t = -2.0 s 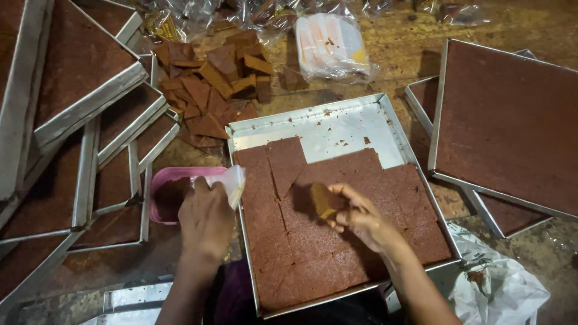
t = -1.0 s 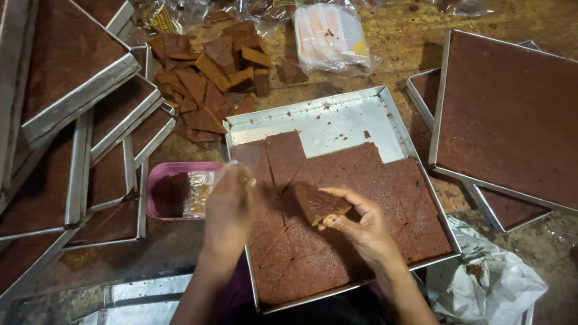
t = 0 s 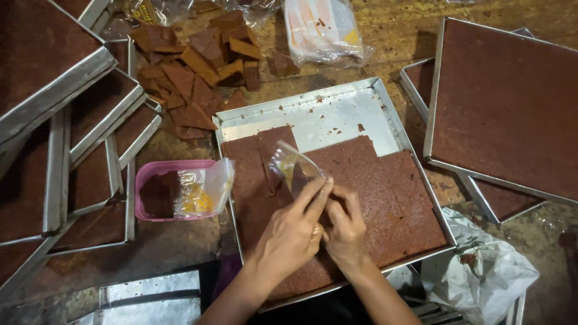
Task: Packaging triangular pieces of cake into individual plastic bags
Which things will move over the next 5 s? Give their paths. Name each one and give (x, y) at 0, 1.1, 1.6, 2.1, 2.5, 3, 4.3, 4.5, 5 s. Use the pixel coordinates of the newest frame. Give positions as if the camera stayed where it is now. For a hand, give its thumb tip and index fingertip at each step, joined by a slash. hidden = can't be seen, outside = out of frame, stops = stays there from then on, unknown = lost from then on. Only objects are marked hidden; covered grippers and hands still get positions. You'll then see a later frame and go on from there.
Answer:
triangular cake piece: (237, 150) (238, 146) (296, 157) (293, 190) (294, 172) (331, 218) hidden hidden hidden
triangular cake piece: hidden hidden (264, 149) (264, 149) (264, 149) (264, 149) (300, 182) (288, 185) (295, 170)
small clear plastic bag: hidden (224, 177) (215, 178) (257, 158) (288, 157) (337, 225) hidden hidden hidden
small clear plastic bag: hidden hidden hidden hidden hidden (218, 168) (259, 150) (260, 153) (291, 165)
left hand: (318, 227)/(329, 180) (218, 185)/(217, 182) (211, 195)/(222, 181) (290, 210)/(278, 158) (299, 209)/(304, 159) (247, 189)/(254, 174) (285, 204)/(283, 158) (274, 206)/(268, 152) (303, 225)/(334, 192)
right hand: (314, 205)/(325, 202) (227, 152)/(238, 136) (297, 174)/(304, 157) (308, 197)/(305, 181) (301, 185)/(309, 184) (327, 205)/(348, 216) (298, 193)/(324, 176) (297, 199)/(316, 188) (309, 190)/(297, 183)

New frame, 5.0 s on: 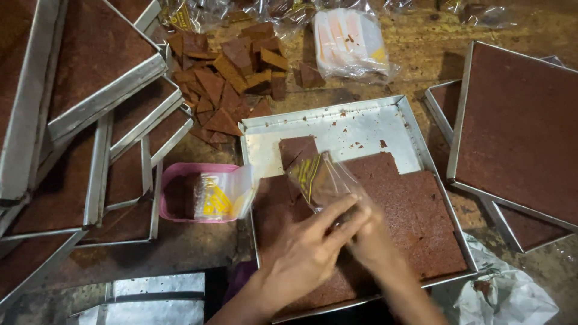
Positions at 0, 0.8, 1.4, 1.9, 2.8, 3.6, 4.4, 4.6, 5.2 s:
triangular cake piece: hidden (305, 143) (322, 201) (326, 191) (323, 183) hidden hidden hidden hidden
triangular cake piece: hidden hidden (317, 149) (317, 149) (317, 149) (322, 195) (306, 186) (361, 232) hidden
small clear plastic bag: hidden (240, 187) (268, 178) (311, 169) (316, 185) hidden hidden hidden hidden
small clear plastic bag: hidden hidden hidden hidden (241, 185) (260, 172) (303, 185) (353, 229) hidden
left hand: (329, 240)/(366, 211) (238, 189)/(240, 188) (292, 225)/(293, 164) (313, 217)/(330, 176) (246, 202)/(245, 179) (275, 193)/(277, 164) (328, 243)/(351, 197) (275, 197)/(265, 168) (235, 187)/(239, 183)
right hand: (335, 205)/(323, 197) (307, 161)/(315, 139) (325, 214)/(333, 188) (332, 207)/(335, 197) (342, 171)/(327, 164) (338, 205)/(339, 187) (332, 217)/(324, 212) (368, 213)/(352, 224) (270, 196)/(273, 178)

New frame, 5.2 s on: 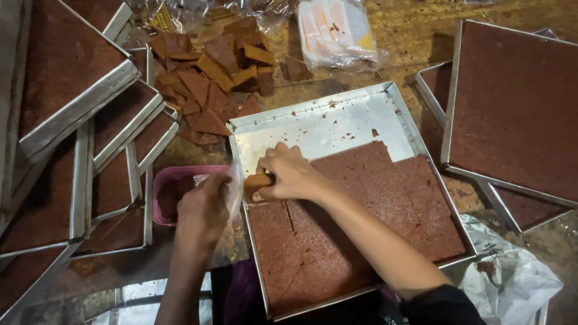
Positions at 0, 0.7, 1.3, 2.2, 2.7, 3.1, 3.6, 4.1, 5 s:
triangular cake piece: (259, 182) (327, 193) (333, 206) hidden hidden hidden hidden hidden hidden
triangular cake piece: hidden (308, 175) (308, 175) (331, 199) (321, 198) (321, 189) hidden hidden hidden
triangular cake piece: hidden (301, 225) (301, 225) (301, 225) (301, 225) (301, 225) (301, 225) (324, 212) (302, 177)
small clear plastic bag: (231, 188) (254, 183) (323, 202) hidden hidden hidden hidden hidden hidden
small clear plastic bag: hidden hidden hidden (230, 185) (304, 180) (314, 188) hidden hidden hidden
small clear plastic bag: hidden hidden hidden hidden hidden hidden (229, 185) (230, 185) (305, 176)
left hand: (226, 189)/(229, 185) (258, 199)/(264, 177) (329, 238)/(335, 217) (229, 199)/(236, 184) (313, 227)/(323, 178) (332, 254)/(358, 208) (214, 201)/(235, 166) (216, 198)/(240, 181) (327, 233)/(348, 203)
right hand: (261, 195)/(264, 176) (357, 202)/(346, 186) (343, 203)/(330, 200) (336, 214)/(342, 189) (323, 214)/(338, 209) (329, 228)/(322, 219) (328, 172)/(312, 130) (328, 230)/(327, 214) (321, 221)/(310, 210)

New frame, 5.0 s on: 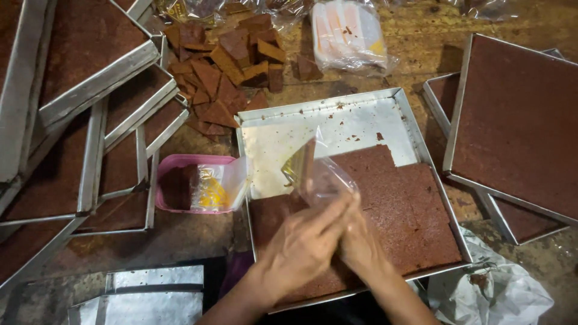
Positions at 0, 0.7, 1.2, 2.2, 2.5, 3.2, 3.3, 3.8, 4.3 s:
triangular cake piece: hidden (309, 184) (328, 189) (335, 207) (333, 206) (340, 209) (327, 216) (302, 175) (296, 69)
small clear plastic bag: hidden (240, 177) (238, 178) (238, 175) (238, 176) (258, 182) (245, 175) (304, 175) (311, 75)
left hand: (333, 228)/(357, 199) (237, 189)/(243, 178) (238, 187)/(243, 176) (232, 189)/(237, 178) (235, 191)/(233, 184) (255, 195)/(261, 172) (275, 204)/(276, 173) (319, 220)/(343, 188) (239, 191)/(241, 162)
right hand: (326, 217)/(316, 207) (313, 193)/(298, 173) (321, 203)/(323, 177) (341, 213)/(337, 198) (340, 211)/(336, 199) (351, 226)/(335, 198) (344, 233)/(330, 205) (319, 218)/(317, 200) (355, 138)/(354, 91)

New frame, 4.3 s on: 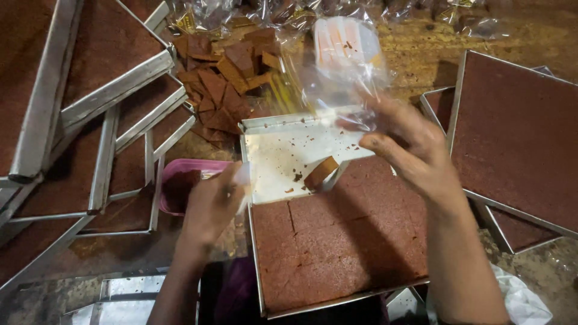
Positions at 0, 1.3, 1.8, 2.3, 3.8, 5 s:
triangular cake piece: (321, 172) (328, 209) (341, 209) (350, 216) (308, 196) hidden
small clear plastic bag: (240, 181) (249, 180) (285, 197) (283, 167) (306, 198) hidden
left hand: (242, 196)/(245, 168) (278, 193)/(286, 183) (283, 221)/(297, 205) (283, 199)/(298, 175) (316, 237)/(346, 221) (263, 204)/(269, 180)
right hand: (357, 145)/(356, 101) (353, 225)/(337, 196) (356, 227)/(353, 203) (363, 226)/(360, 210) (335, 228)/(327, 230) (338, 205)/(335, 192)

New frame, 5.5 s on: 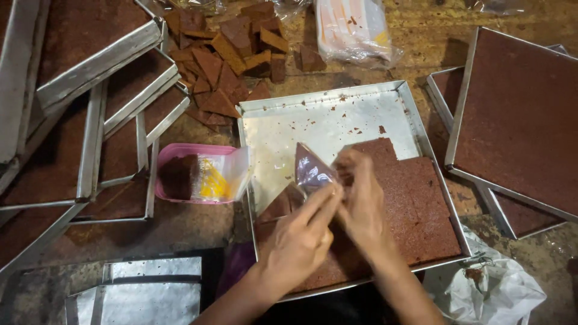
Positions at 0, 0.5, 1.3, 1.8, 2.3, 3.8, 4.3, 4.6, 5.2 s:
triangular cake piece: (278, 208) (278, 208) (324, 192) (309, 168) hidden hidden hidden hidden hidden
triangular cake piece: hidden hidden hidden hidden (303, 192) (311, 165) (352, 226) hidden hidden
triangular cake piece: hidden hidden hidden hidden (318, 203) (318, 203) (318, 203) (318, 203) (324, 187)
small clear plastic bag: hidden (240, 168) (253, 162) (309, 165) hidden hidden hidden hidden hidden
small clear plastic bag: hidden hidden hidden hidden (238, 173) (309, 165) (346, 226) hidden hidden
left hand: (323, 228)/(340, 191) (245, 176)/(237, 153) (271, 184)/(278, 159) (335, 218)/(356, 187) (239, 177)/(236, 155) (324, 209)/(341, 178) (244, 183)/(244, 157) (236, 175)/(241, 170) (239, 169)/(238, 167)
right hand: (330, 178)/(343, 158) (281, 183)/(269, 164) (334, 203)/(343, 179) (360, 204)/(326, 170) (316, 166)/(298, 152) (321, 203)/(317, 187) (355, 222)/(348, 232) (338, 106)/(341, 51) (322, 199)/(319, 185)

